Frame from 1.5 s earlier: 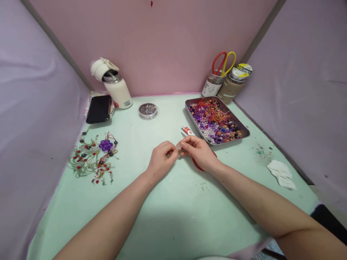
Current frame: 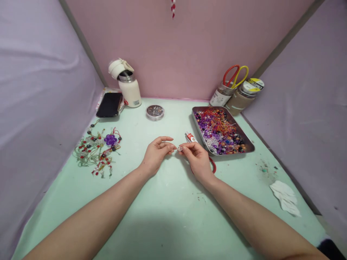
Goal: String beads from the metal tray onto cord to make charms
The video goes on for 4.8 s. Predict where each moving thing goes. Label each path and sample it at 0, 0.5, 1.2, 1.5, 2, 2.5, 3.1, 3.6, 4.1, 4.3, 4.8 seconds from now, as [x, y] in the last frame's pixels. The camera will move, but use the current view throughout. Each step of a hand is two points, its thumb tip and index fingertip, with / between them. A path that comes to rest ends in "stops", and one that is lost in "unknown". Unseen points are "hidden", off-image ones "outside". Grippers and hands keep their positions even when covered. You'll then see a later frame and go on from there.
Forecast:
left hand: [175, 146]/[173, 141] [173, 146]/[173, 148] [175, 149]/[177, 151] [174, 148]/[176, 149] [174, 150]/[177, 151] stops

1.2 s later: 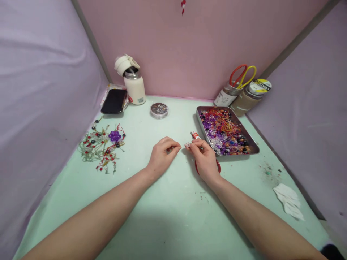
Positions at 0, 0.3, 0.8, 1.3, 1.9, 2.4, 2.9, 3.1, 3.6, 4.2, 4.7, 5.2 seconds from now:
right hand: [191, 144]/[191, 148] [192, 144]/[192, 148] [192, 144]/[192, 147] [191, 144]/[192, 147] [192, 144]/[193, 147] [192, 144]/[193, 147] [191, 145]/[191, 148] [190, 146]/[190, 149] [188, 147]/[187, 149] [188, 148]/[187, 150] stops

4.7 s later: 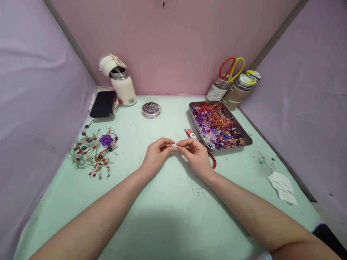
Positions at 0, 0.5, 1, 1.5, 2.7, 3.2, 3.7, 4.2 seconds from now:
small clear beaded charm on thin cord: [175, 146] [176, 147] [178, 150] [180, 152] [179, 148] [179, 149] [180, 147] [177, 146]
left hand: [176, 148]/[174, 145] [177, 149]/[178, 146] [178, 152]/[181, 150] [181, 154]/[182, 152] [179, 147]/[178, 146] [179, 151]/[178, 147] [180, 150]/[178, 145] [178, 146]/[175, 143]
right hand: [180, 147]/[181, 146] [180, 148]/[185, 139] [180, 147]/[185, 140] [190, 140]/[196, 135] [181, 145]/[180, 148] [182, 146]/[181, 148] [184, 144]/[184, 144] [182, 149]/[180, 150]

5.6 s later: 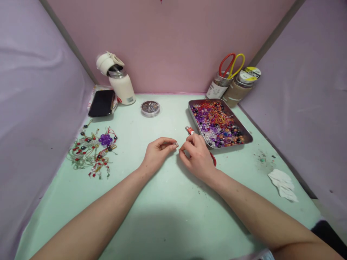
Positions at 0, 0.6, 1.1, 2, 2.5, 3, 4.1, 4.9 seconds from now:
right hand: [182, 148]/[182, 152] [183, 151]/[183, 155] [183, 152]/[184, 156] [183, 153]/[185, 157] [183, 153]/[185, 156] [182, 150]/[183, 154] [180, 149]/[179, 144] [183, 144]/[183, 147]

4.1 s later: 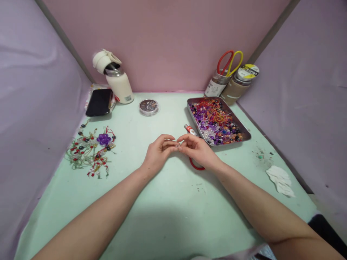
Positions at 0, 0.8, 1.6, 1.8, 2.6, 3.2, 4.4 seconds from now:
left hand: [178, 148]/[174, 141] [179, 149]/[175, 142] [180, 150]/[176, 142] [180, 150]/[175, 142] [178, 147]/[173, 138] [176, 144]/[177, 145] [171, 143]/[173, 145]
right hand: [178, 147]/[178, 142] [182, 142]/[182, 146] [182, 140]/[180, 143] [181, 143]/[181, 145] [180, 143]/[182, 145] [179, 142]/[183, 144] [182, 138]/[187, 141]

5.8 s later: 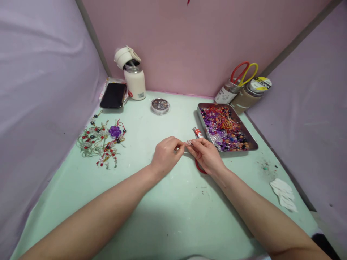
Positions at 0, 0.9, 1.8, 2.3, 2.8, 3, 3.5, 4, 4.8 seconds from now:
small clear beaded charm on thin cord: [189, 143] [188, 144] [186, 146] [188, 147] [189, 151] [189, 152] [190, 152] [188, 150] [189, 149]
left hand: [182, 145]/[183, 149] [182, 145]/[184, 149] [184, 147]/[184, 148] [186, 148]/[187, 147] [188, 149]/[187, 149] [189, 148]/[188, 150] [190, 147]/[188, 149] [183, 138]/[182, 139] [191, 149]/[188, 144]
right hand: [192, 140]/[196, 144] [190, 141]/[192, 144] [188, 145]/[188, 144] [190, 144]/[188, 144] [191, 144]/[190, 146] [190, 144]/[189, 147] [190, 144]/[190, 145] [190, 143]/[191, 146] [191, 145]/[192, 143]

